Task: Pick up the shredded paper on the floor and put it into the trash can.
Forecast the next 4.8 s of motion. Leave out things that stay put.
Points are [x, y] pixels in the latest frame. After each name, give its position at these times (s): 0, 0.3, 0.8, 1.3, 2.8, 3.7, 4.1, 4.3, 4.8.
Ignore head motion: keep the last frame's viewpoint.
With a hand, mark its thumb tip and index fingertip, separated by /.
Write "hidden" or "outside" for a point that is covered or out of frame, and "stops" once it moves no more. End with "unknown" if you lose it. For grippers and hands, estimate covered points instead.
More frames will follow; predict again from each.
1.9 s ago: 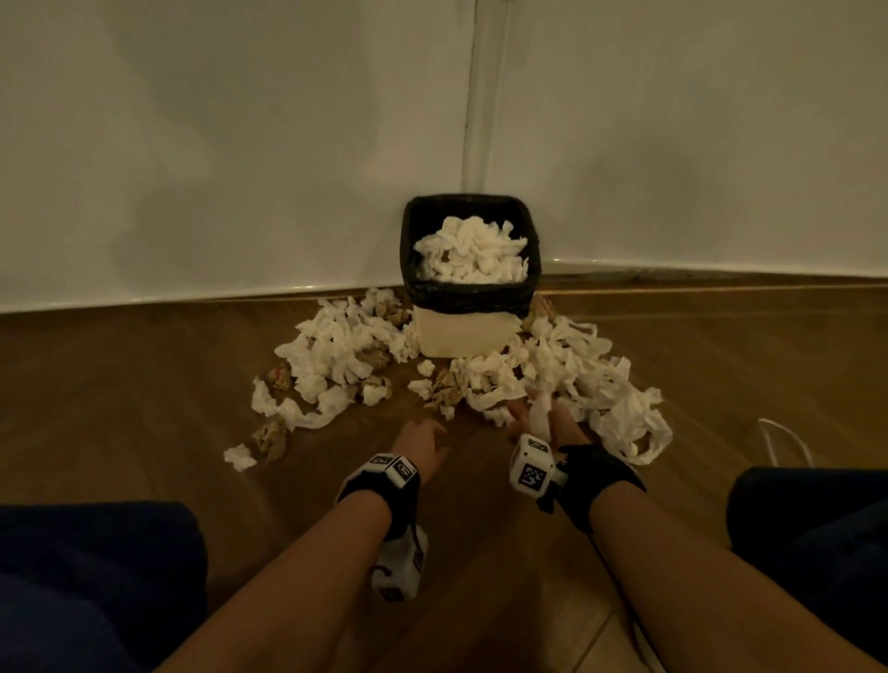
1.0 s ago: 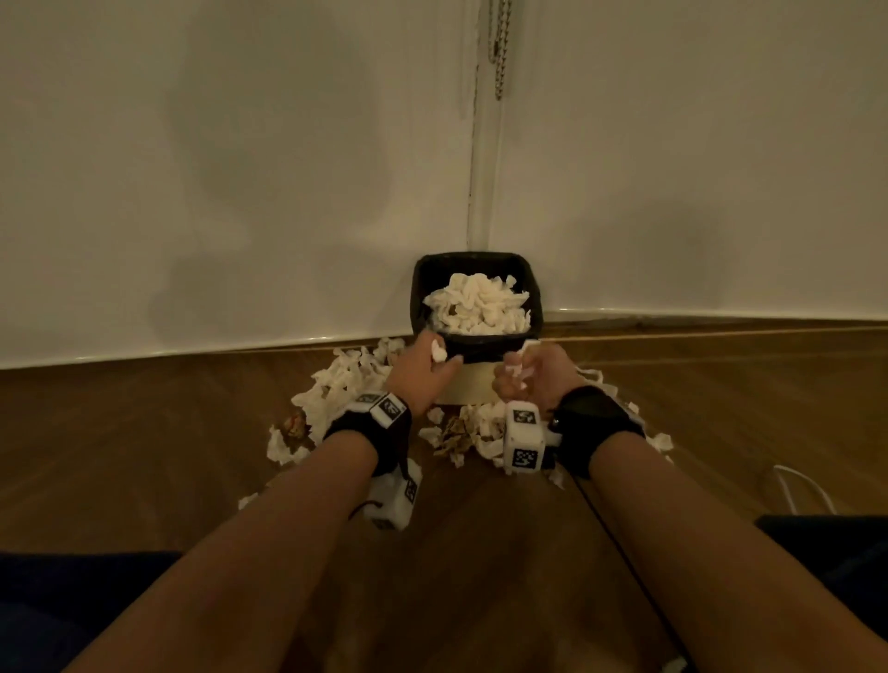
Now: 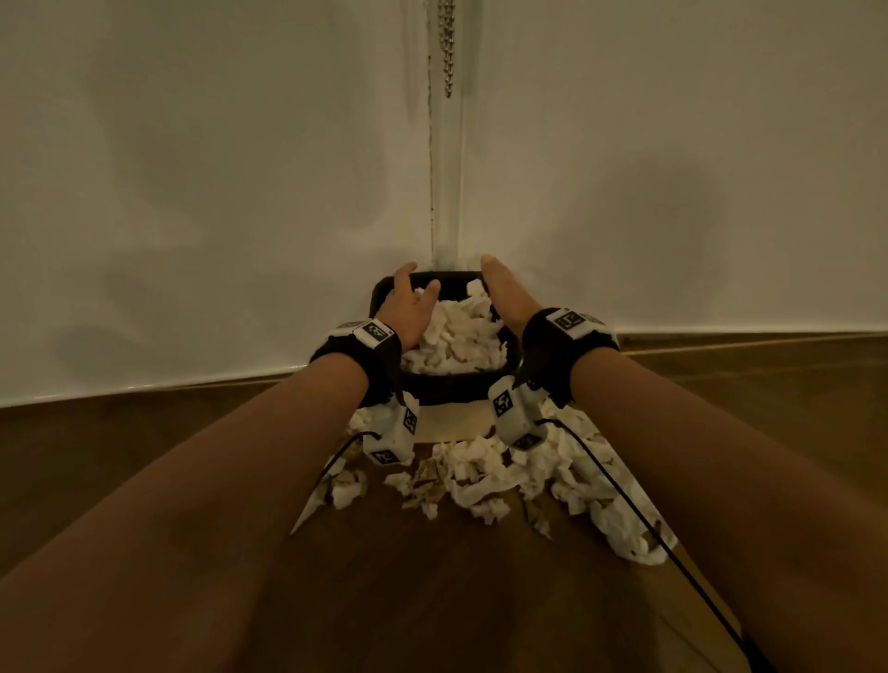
brown and white paper scraps: [426, 482] [426, 482] [427, 480] [427, 478] hidden [376, 493] [382, 489] [386, 486] hidden
left hand: [435, 281]/[413, 262] [400, 280]/[401, 262] [454, 454]/[466, 450] [438, 530]/[447, 513] [395, 526]/[406, 514] [372, 506]/[377, 483] [392, 478]/[390, 515] [392, 487]/[396, 482] [372, 461]/[371, 442]
right hand: [479, 254]/[484, 262] [543, 264]/[528, 265] [571, 451]/[566, 441] [517, 521]/[528, 498] [508, 515]/[505, 517] [513, 520]/[511, 527] [511, 504]/[507, 529] [497, 506]/[485, 497] [523, 430]/[515, 439]

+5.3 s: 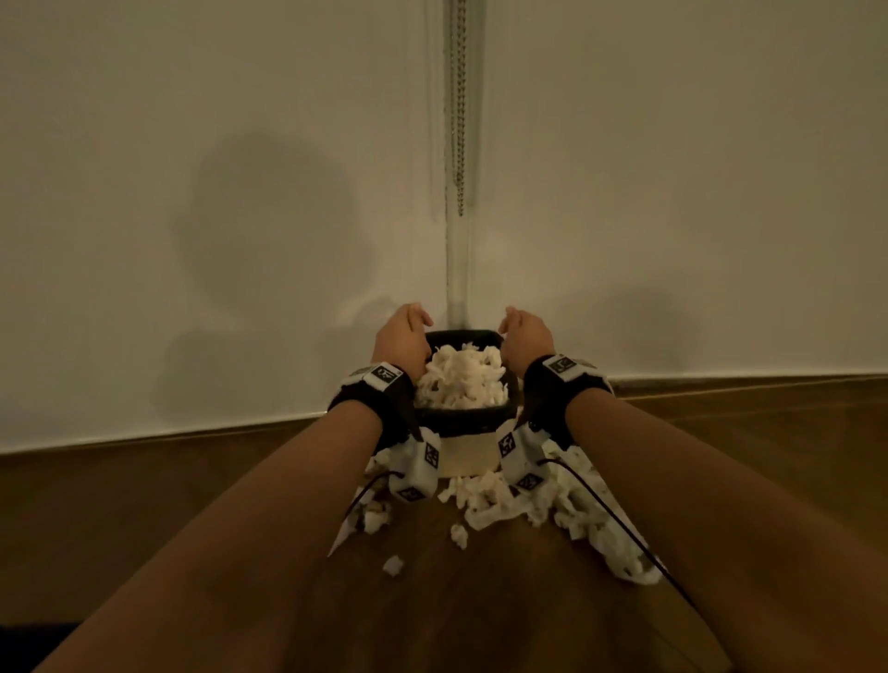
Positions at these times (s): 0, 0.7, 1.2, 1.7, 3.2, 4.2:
bunch of white paper strips: [493, 512] [493, 512] [493, 512] [493, 512] [469, 530] [474, 540]
left hand: [417, 312]/[427, 323] [435, 326]/[413, 325] [396, 352]/[412, 348] [406, 494]/[408, 494] [370, 520]/[357, 515] [373, 527]/[375, 538]
right hand: [506, 323]/[500, 334] [466, 315]/[476, 313] [502, 342]/[491, 332] [518, 465]/[513, 463] [469, 533]/[472, 533] [484, 527]/[492, 529]

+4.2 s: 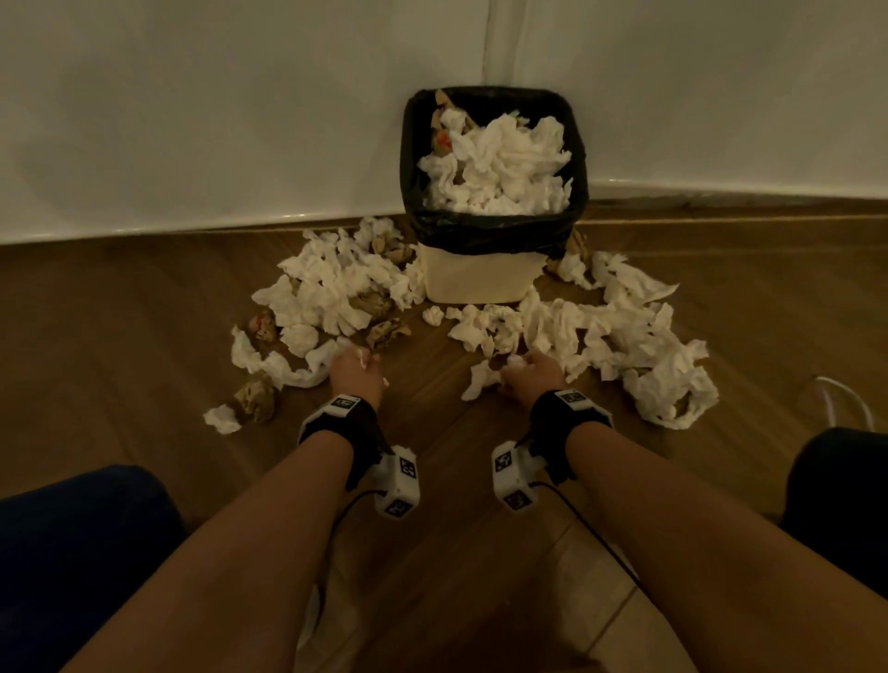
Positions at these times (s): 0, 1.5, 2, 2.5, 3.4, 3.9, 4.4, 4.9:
bunch of white paper strips: [488, 375] [572, 292] [579, 177] [587, 47] [557, 76] [543, 91] [552, 107] [552, 107]
left hand: [372, 356]/[374, 367] [418, 269]/[439, 293] [409, 120]/[455, 157] outside [458, 141]/[467, 128] [456, 68]/[475, 54] [482, 284]/[491, 280] [486, 365]/[492, 364]
right hand: [502, 362]/[510, 364] [577, 267]/[556, 287] [628, 84]/[607, 146] outside [504, 134]/[490, 100] [565, 65]/[548, 51] [603, 285]/[589, 280] [569, 372]/[572, 361]

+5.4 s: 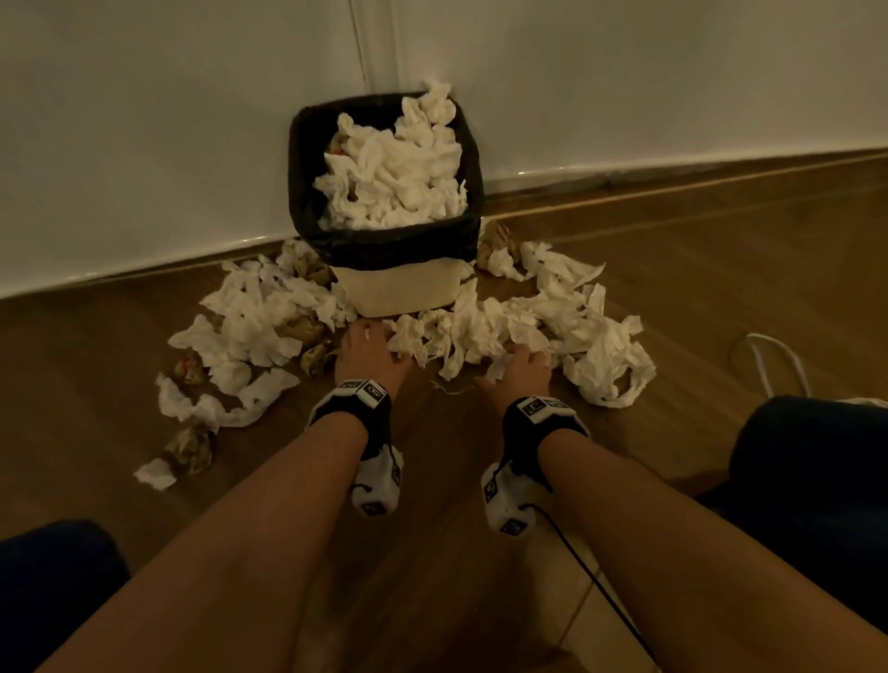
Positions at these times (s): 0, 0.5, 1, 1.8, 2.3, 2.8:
clump of white paper shreds: [409, 337] [409, 337] [407, 341] [382, 368] hidden hidden
small white paper shreds: [499, 365] [499, 365] [480, 383] [501, 369] hidden hidden
left hand: [406, 351]/[385, 329] [422, 347]/[391, 334] [408, 355]/[391, 345] [396, 348]/[383, 352] [380, 332]/[397, 378] [347, 343]/[365, 332]
right hand: [479, 378]/[518, 351] [476, 358]/[507, 347] [479, 364]/[486, 361] [503, 343]/[500, 365] [517, 322]/[501, 373] [505, 337]/[480, 325]

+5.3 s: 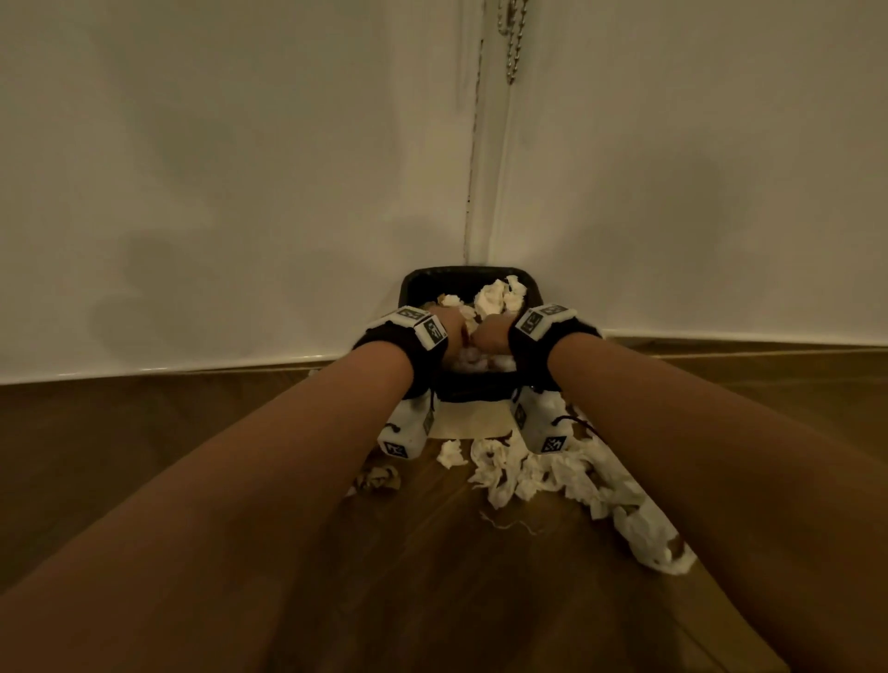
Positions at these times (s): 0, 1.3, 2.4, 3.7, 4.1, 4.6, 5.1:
small crumpled white tissue: [451, 454] [451, 454] [466, 489] [443, 488] [440, 442] [435, 371] [429, 279]
handful of torn white tissue: [534, 475] [534, 475] [535, 487] [552, 512] [573, 512] [573, 434] [583, 342]
left hand: [459, 348]/[459, 337] [473, 487]/[476, 466] [457, 497]/[450, 491] [448, 479]/[442, 478] [480, 456]/[474, 486] [469, 375]/[456, 396] [426, 288]/[431, 263]
right hand: [475, 339]/[479, 334] [515, 505]/[533, 477] [534, 503]/[532, 480] [543, 472]/[543, 482] [560, 466]/[539, 466] [590, 383]/[575, 380] [560, 283]/[549, 268]

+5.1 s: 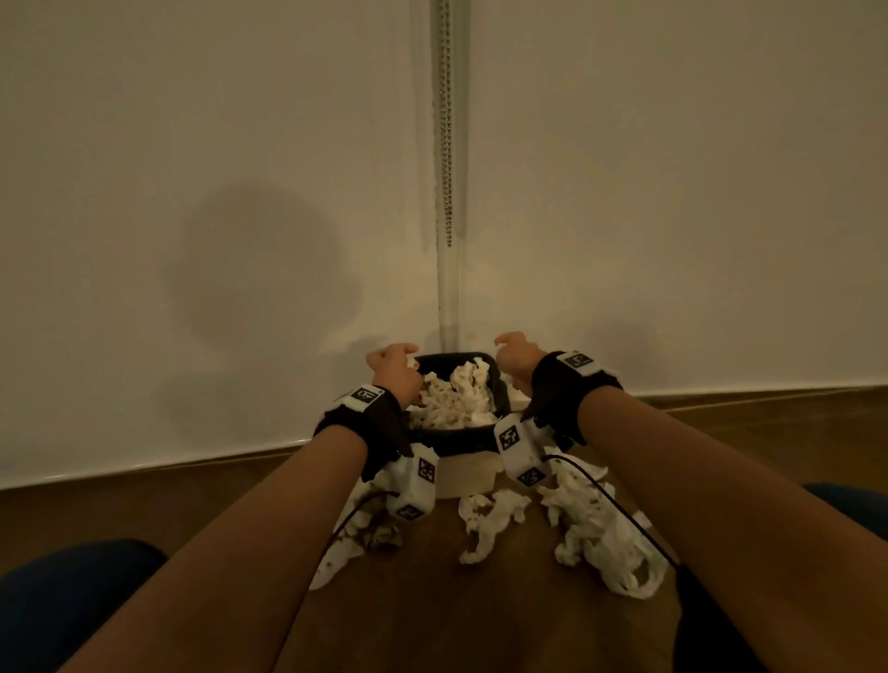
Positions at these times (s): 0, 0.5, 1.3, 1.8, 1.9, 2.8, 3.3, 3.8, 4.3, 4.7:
small crumpled white tissue: [412, 362] [432, 377] hidden hidden hidden hidden hidden hidden hidden hidden
handful of torn white tissue: [513, 393] [463, 379] hidden hidden hidden hidden hidden hidden hidden hidden
long twisted white tissue: [488, 520] [488, 520] [488, 520] [509, 501] [509, 503] [455, 539] [452, 555] hidden hidden hidden
torn white paper bits: hidden hidden [513, 450] [513, 450] [539, 480] [519, 501] [524, 548] hidden hidden hidden
left hand: [410, 367]/[413, 351] [439, 391]/[436, 384] [469, 379]/[472, 374] [499, 530]/[506, 504] [498, 544]/[505, 507] [441, 553]/[448, 541] [445, 544]/[460, 530] [463, 508]/[466, 513] [464, 401]/[444, 447] [418, 315]/[423, 368]
right hand: [498, 357]/[493, 348] [460, 387]/[460, 380] [523, 378]/[516, 367] [541, 477]/[543, 464] [540, 489]/[543, 476] [511, 540]/[508, 537] [532, 567]/[536, 570] [517, 498]/[533, 525] [514, 416]/[527, 452] [515, 313]/[518, 357]

